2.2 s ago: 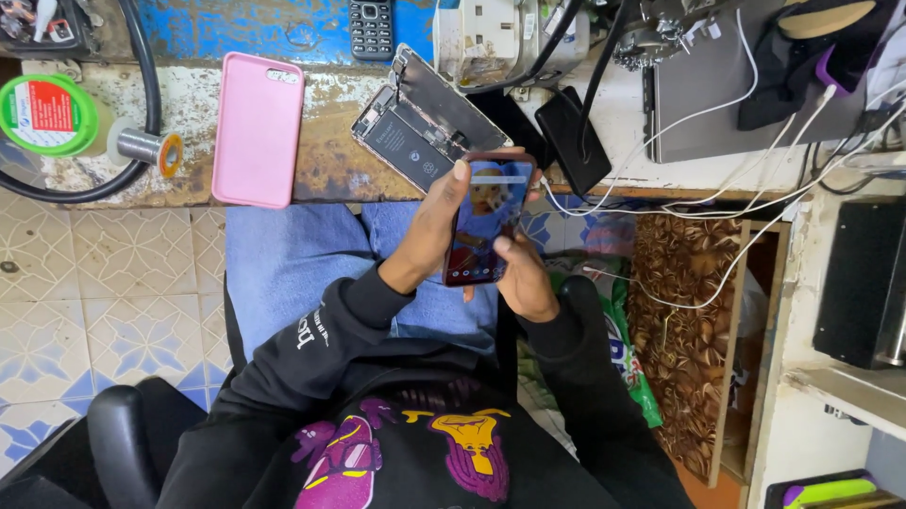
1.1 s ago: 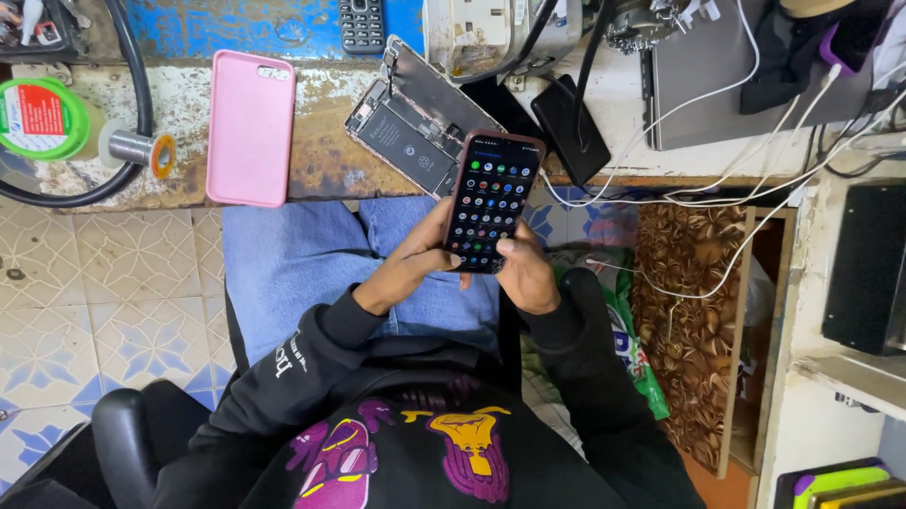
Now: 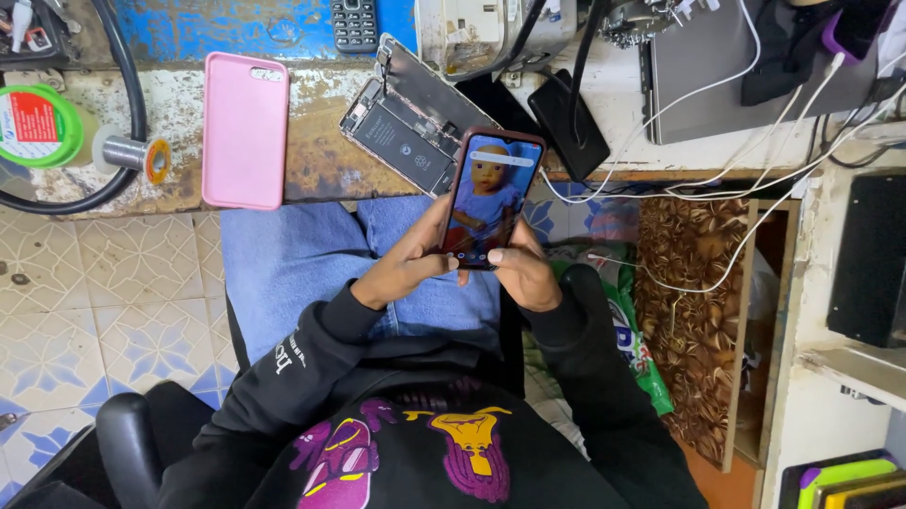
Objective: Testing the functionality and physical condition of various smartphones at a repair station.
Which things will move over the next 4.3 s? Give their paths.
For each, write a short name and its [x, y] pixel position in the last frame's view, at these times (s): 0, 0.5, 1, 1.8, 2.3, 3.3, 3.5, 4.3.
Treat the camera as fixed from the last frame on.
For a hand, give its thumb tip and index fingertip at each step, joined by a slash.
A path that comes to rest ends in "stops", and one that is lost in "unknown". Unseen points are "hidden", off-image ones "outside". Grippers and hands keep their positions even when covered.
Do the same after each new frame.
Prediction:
smartphone in a dark red case: [490, 199] [488, 200] [482, 203] [461, 215] [458, 217] [362, 229] [340, 221] [345, 214]
left hand: [459, 265]/[479, 185] [457, 255]/[481, 188] [454, 249]/[479, 189] [446, 239]/[460, 160] [449, 239]/[459, 160] [346, 237]/[351, 190] [329, 229]/[331, 191] [326, 226]/[305, 165]
right hand: [485, 259]/[481, 188] [482, 260]/[478, 195] [479, 260]/[470, 201] [469, 265]/[452, 221] [464, 263]/[447, 217] [377, 267]/[352, 225] [351, 264]/[324, 223] [369, 251]/[337, 210]

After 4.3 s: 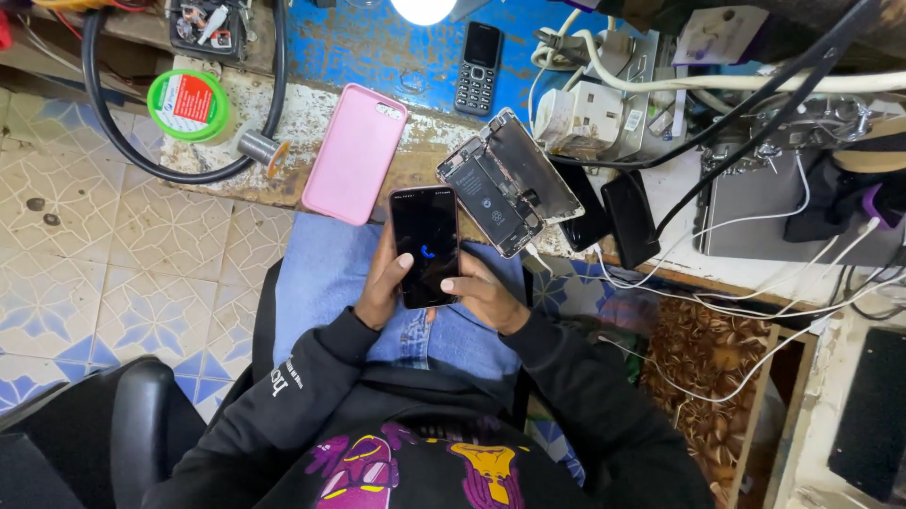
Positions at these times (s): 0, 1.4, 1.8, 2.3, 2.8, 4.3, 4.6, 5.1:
left hand: [409, 254]/[403, 196] [400, 244]/[412, 190] [394, 237]/[406, 192] stops
right hand: [438, 286]/[417, 241] [430, 281]/[409, 264] [432, 280]/[410, 263] [433, 275]/[411, 259] stops

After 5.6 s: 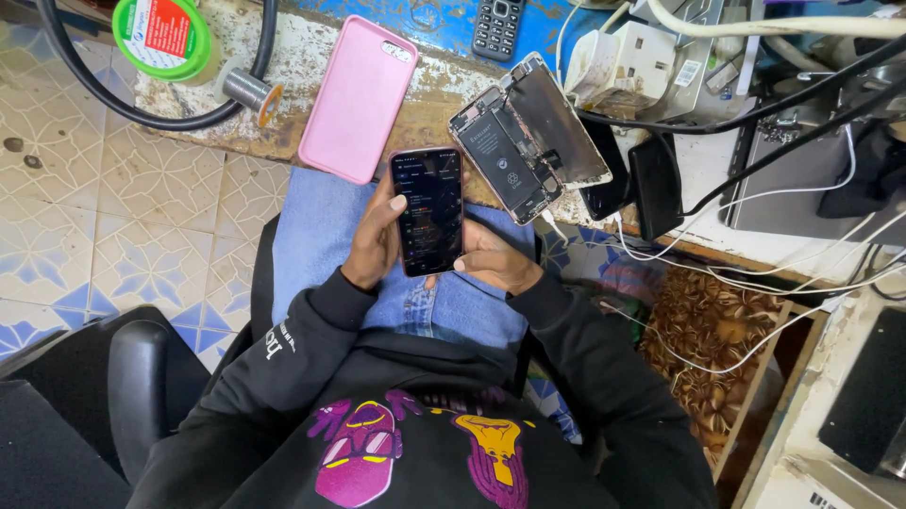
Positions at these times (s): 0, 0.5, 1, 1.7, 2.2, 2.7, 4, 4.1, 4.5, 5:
left hand: [401, 197]/[424, 153] [402, 196]/[426, 151] [408, 198]/[429, 146] [386, 183]/[422, 140] [393, 187]/[418, 140] [404, 198]/[417, 140] [394, 189]/[419, 141] [396, 190]/[419, 141] [396, 189]/[413, 145] [386, 208]/[415, 238]

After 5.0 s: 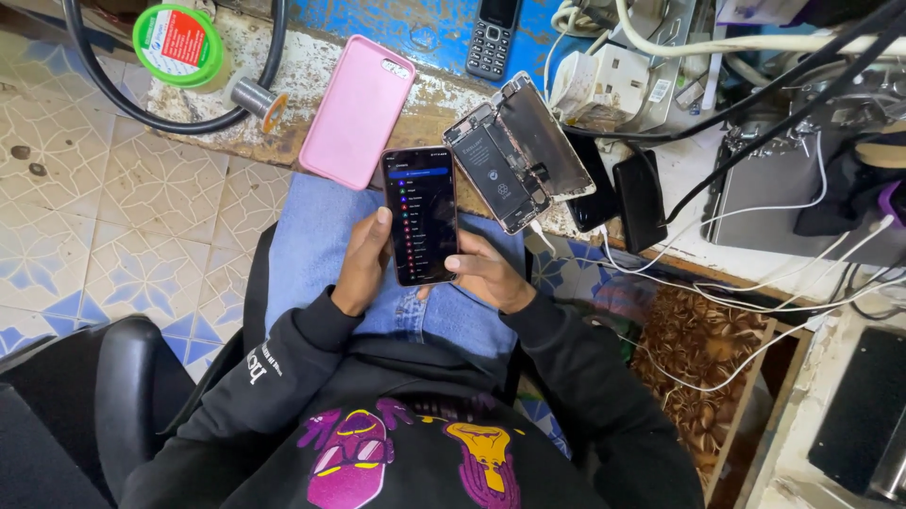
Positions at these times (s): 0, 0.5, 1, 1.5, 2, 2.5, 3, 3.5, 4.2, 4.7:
left hand: [382, 210]/[408, 241] [396, 213]/[427, 223] [394, 209]/[425, 214] stops
right hand: [439, 265]/[412, 235] [439, 251]/[420, 238] [447, 230]/[415, 227] [435, 257]/[421, 236] stops

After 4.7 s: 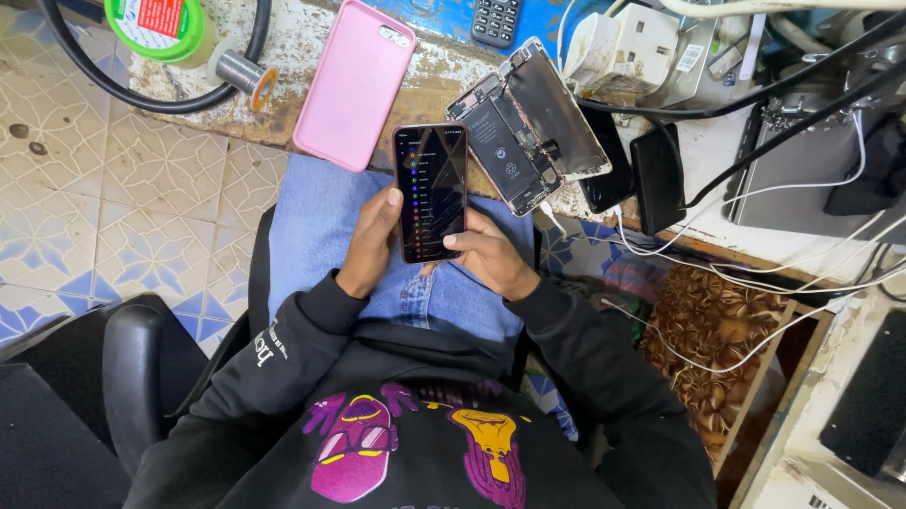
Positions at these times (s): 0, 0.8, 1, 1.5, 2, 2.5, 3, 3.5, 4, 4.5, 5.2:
smartphone in a dark red case: [432, 194] [420, 200] [414, 202] [410, 208] [413, 207] [417, 205] [411, 191] [365, 100] [367, 98] [387, 100] [351, 84]
small black keypad phone: [494, 20] [494, 20] [494, 20] [494, 20] [494, 20] [494, 20] [494, 20] [494, 20] [494, 20] [494, 20] outside
left hand: [394, 191]/[431, 200] [382, 191]/[403, 173] [393, 194]/[400, 170] [398, 185]/[397, 171] [379, 185]/[398, 169] [384, 183]/[406, 164] [368, 168]/[391, 181] [305, 66]/[336, 61] [324, 65]/[317, 50] [364, 71]/[332, 68] [487, 2]/outside
right hand: [440, 241]/[423, 219] [434, 251]/[415, 220] [432, 250]/[413, 222] [431, 253]/[413, 227] [430, 250]/[412, 227] [431, 249]/[414, 228] [454, 239]/[412, 227] [448, 243]/[401, 233] [444, 243]/[402, 235] [443, 249]/[405, 238] [431, 260]/[402, 251]

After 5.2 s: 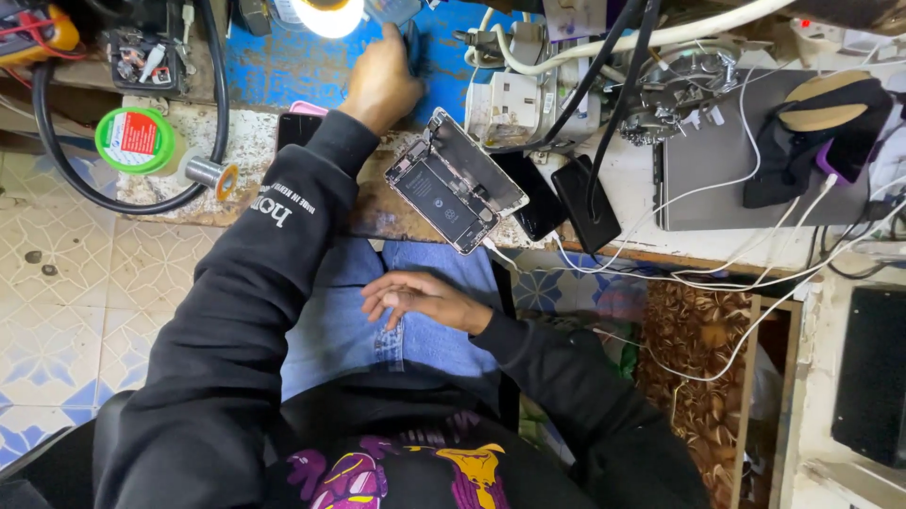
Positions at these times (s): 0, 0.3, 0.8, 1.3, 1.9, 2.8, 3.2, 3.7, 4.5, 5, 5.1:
small black keypad phone: [409, 47] [384, 87] [400, 246] [382, 221] [388, 224] [397, 230] stops
left hand: [413, 87]/[396, 47] [389, 116]/[374, 115] [412, 245]/[420, 223] [387, 227]/[401, 180] [388, 235]/[411, 190] [400, 237]/[412, 194] [400, 241]/[412, 196] [400, 240]/[410, 196] [397, 240]/[410, 191] stops
right hand: [385, 301]/[362, 297] [386, 301]/[363, 298] [405, 275]/[402, 279] [388, 243]/[385, 237] [391, 262]/[386, 242] [390, 278]/[390, 247] [388, 279]/[392, 249] [389, 276]/[392, 248] [398, 278]/[394, 245] stops

